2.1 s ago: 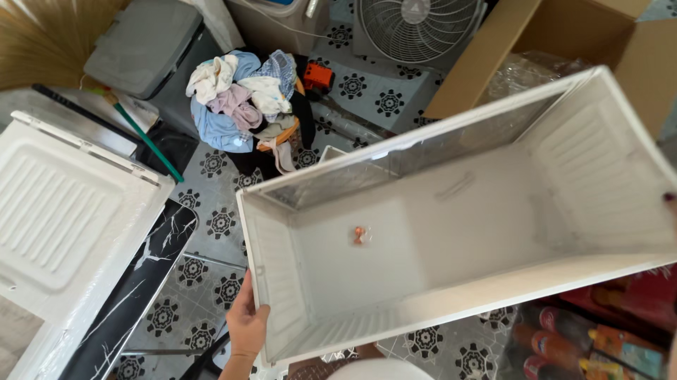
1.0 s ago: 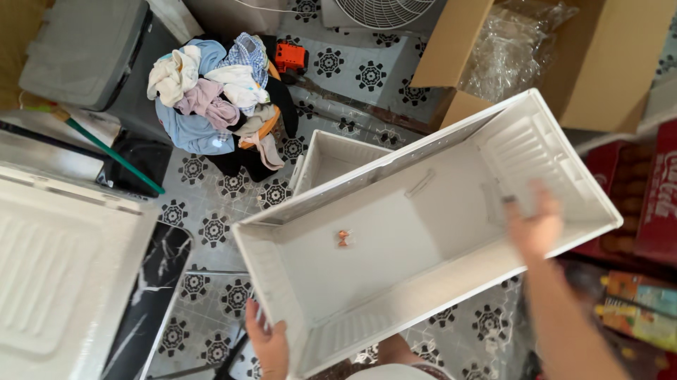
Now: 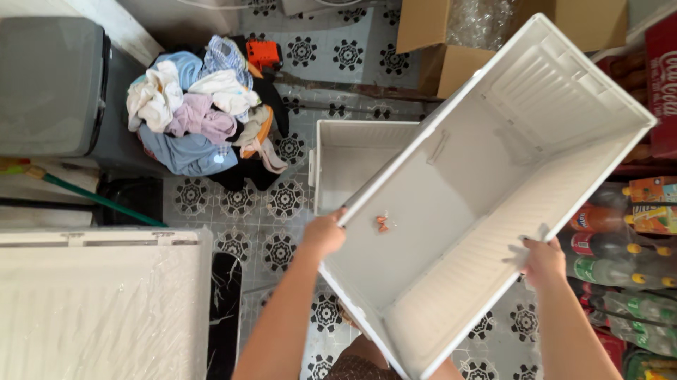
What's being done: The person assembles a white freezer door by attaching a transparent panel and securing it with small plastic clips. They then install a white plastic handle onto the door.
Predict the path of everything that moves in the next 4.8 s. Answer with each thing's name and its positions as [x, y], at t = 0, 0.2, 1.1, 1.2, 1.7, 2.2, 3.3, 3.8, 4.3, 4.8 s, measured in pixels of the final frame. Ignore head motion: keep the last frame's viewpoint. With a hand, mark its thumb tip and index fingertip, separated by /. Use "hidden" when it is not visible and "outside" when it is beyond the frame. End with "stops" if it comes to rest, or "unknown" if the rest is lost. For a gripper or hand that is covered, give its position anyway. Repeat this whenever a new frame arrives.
white plastic storage box with clear door: [476, 201] [482, 203] [477, 195] [475, 190] [485, 184] [482, 180] [459, 157] [443, 168] [444, 145] [462, 152]
left hand: [337, 231]/[342, 211] [350, 247]/[353, 224] [409, 334]/[390, 301] [426, 338]/[404, 303] [498, 328]/[472, 304] [451, 276]/[433, 277] [356, 62]/[327, 43] [299, 128]/[279, 105] [296, 179]/[273, 154] [318, 200]/[287, 181]
right hand: [526, 242]/[535, 230] [537, 241]/[546, 228] [559, 194]/[565, 175] [555, 177]/[560, 158] [550, 140]/[551, 120] [538, 146]/[553, 117] [522, 301]/[529, 299] [570, 275]/[574, 265] [595, 177]/[595, 167] [600, 172]/[600, 166]

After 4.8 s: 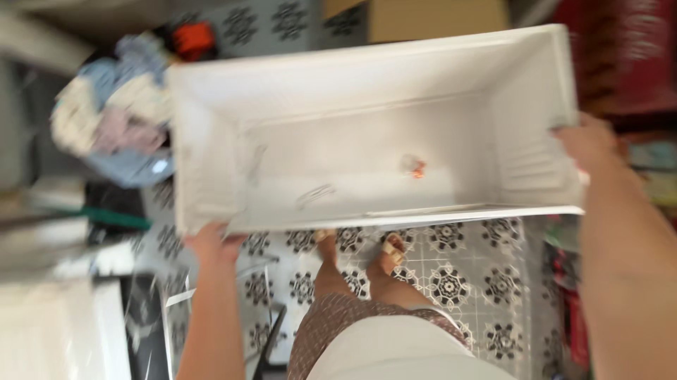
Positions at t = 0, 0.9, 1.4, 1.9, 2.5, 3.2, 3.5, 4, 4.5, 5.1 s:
white plastic storage box with clear door: [376, 142] [389, 149] [391, 145] [402, 143] [351, 142] [353, 130] [350, 142] [365, 131] [338, 143] [276, 129]
left hand: [225, 224]/[193, 209] [237, 231]/[204, 225] [244, 235]/[214, 233] [248, 235]/[221, 237] [221, 214]/[217, 203] [217, 205]/[220, 198] [225, 217]/[224, 218] [211, 207]/[191, 204] [231, 227]/[224, 214] [219, 116]/[202, 78]
right hand: [553, 134]/[557, 125] [551, 142]/[553, 135] [565, 142]/[567, 134] [557, 131]/[556, 123] [549, 172]/[563, 143] [549, 177]/[568, 145] [551, 178]/[573, 140] [538, 164]/[582, 127] [287, 126]/[284, 79] [228, 98]/[228, 90]

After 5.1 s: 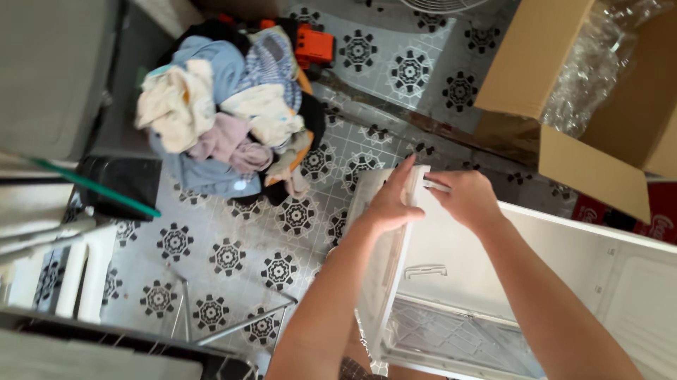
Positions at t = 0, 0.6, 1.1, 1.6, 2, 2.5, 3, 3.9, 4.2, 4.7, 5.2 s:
white plastic storage box with clear door: [518, 290] [541, 283] [544, 284] [530, 288] [511, 285] [517, 278] [501, 272] [437, 241] stops
left hand: [425, 215]/[414, 152] [409, 217]/[418, 167] [411, 213]/[418, 172] [400, 179]/[414, 180] [398, 184]/[399, 187] [427, 179]/[414, 182] [387, 180]/[386, 173] [355, 236]/[357, 233] [359, 238]/[362, 231] [358, 231]/[359, 222] [357, 231]/[359, 226]
right hand: [430, 189]/[429, 177] [428, 184]/[426, 172] [431, 182]/[425, 162] [410, 237]/[405, 242] [382, 213]/[380, 199] [385, 224]/[384, 215] [401, 226]/[400, 221] [408, 257]/[415, 236] [406, 260]/[417, 241] [398, 264]/[400, 253] [394, 264]/[396, 251]

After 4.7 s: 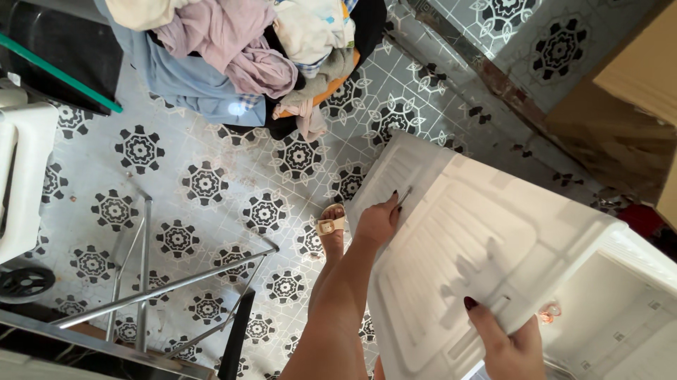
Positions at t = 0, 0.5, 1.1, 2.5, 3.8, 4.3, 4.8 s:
white plastic storage box with clear door: [524, 274] [529, 276] [528, 279] outside outside outside outside
left hand: [397, 210]/[399, 196] [395, 209]/[399, 201] [400, 213]/[404, 205] [458, 279]/[445, 219] outside outside outside
right hand: [475, 305]/[479, 287] [480, 315]/[482, 291] [478, 306]/[478, 292] [556, 337]/[564, 294] outside [550, 318]/[544, 303] [569, 328]/[555, 311]

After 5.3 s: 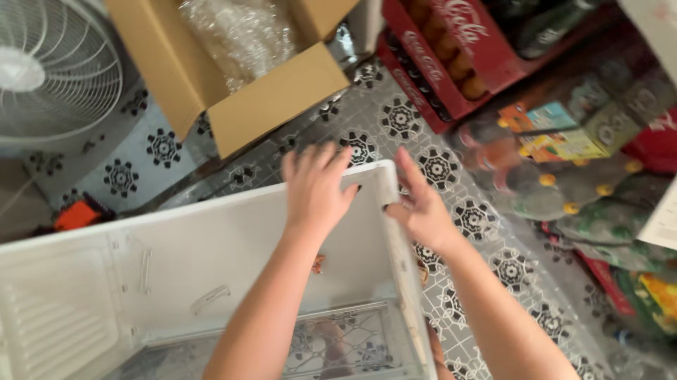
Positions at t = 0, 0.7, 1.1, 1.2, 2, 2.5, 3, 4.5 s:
white plastic storage box with clear door: [217, 280] [210, 273] [237, 267] [238, 265] [254, 252] [259, 265] [259, 265] [267, 274]
left hand: [353, 188]/[350, 166] [355, 279]/[350, 235] [379, 353]/[391, 331] [379, 348]/[395, 329] [399, 356]/[412, 336] [396, 312]/[409, 306] [401, 311]/[414, 302] [410, 316]/[416, 306]
right hand: [388, 209]/[396, 152] [418, 230]/[418, 198] [445, 301]/[413, 292] [446, 297]/[413, 288] [460, 300]/[427, 283] [452, 295]/[415, 289] [445, 289]/[413, 279] [428, 288]/[407, 285]

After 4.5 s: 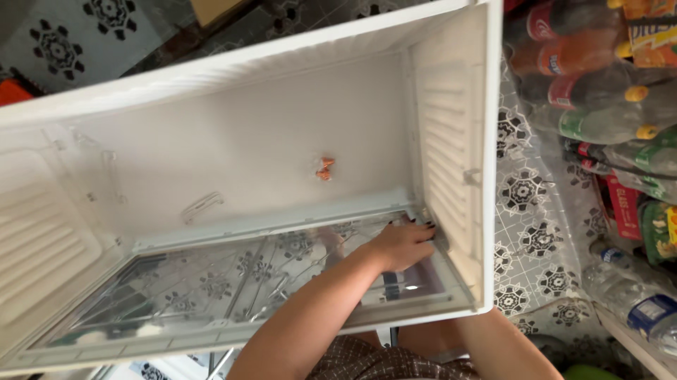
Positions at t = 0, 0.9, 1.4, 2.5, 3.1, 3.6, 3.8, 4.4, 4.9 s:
white plastic storage box with clear door: [259, 190] [167, 235] [166, 222] [146, 266] [172, 231] [153, 263] [139, 254] [181, 219] [181, 219]
small clear plastic wrapper: [85, 140] [85, 140] [85, 140] [85, 140] [85, 140] [85, 140] [135, 174] [171, 235] [232, 339]
left hand: [427, 249]/[432, 237] outside/[99, 375] [83, 329]/[84, 318] [166, 365]/[186, 365] outside outside outside outside outside
right hand: [449, 220]/[422, 213] [246, 349]/[220, 301] [249, 323]/[226, 299] [207, 354]/[176, 352] [183, 321]/[183, 295] [140, 224]/[139, 206] [131, 198]/[133, 177] [155, 222]/[163, 214] outside

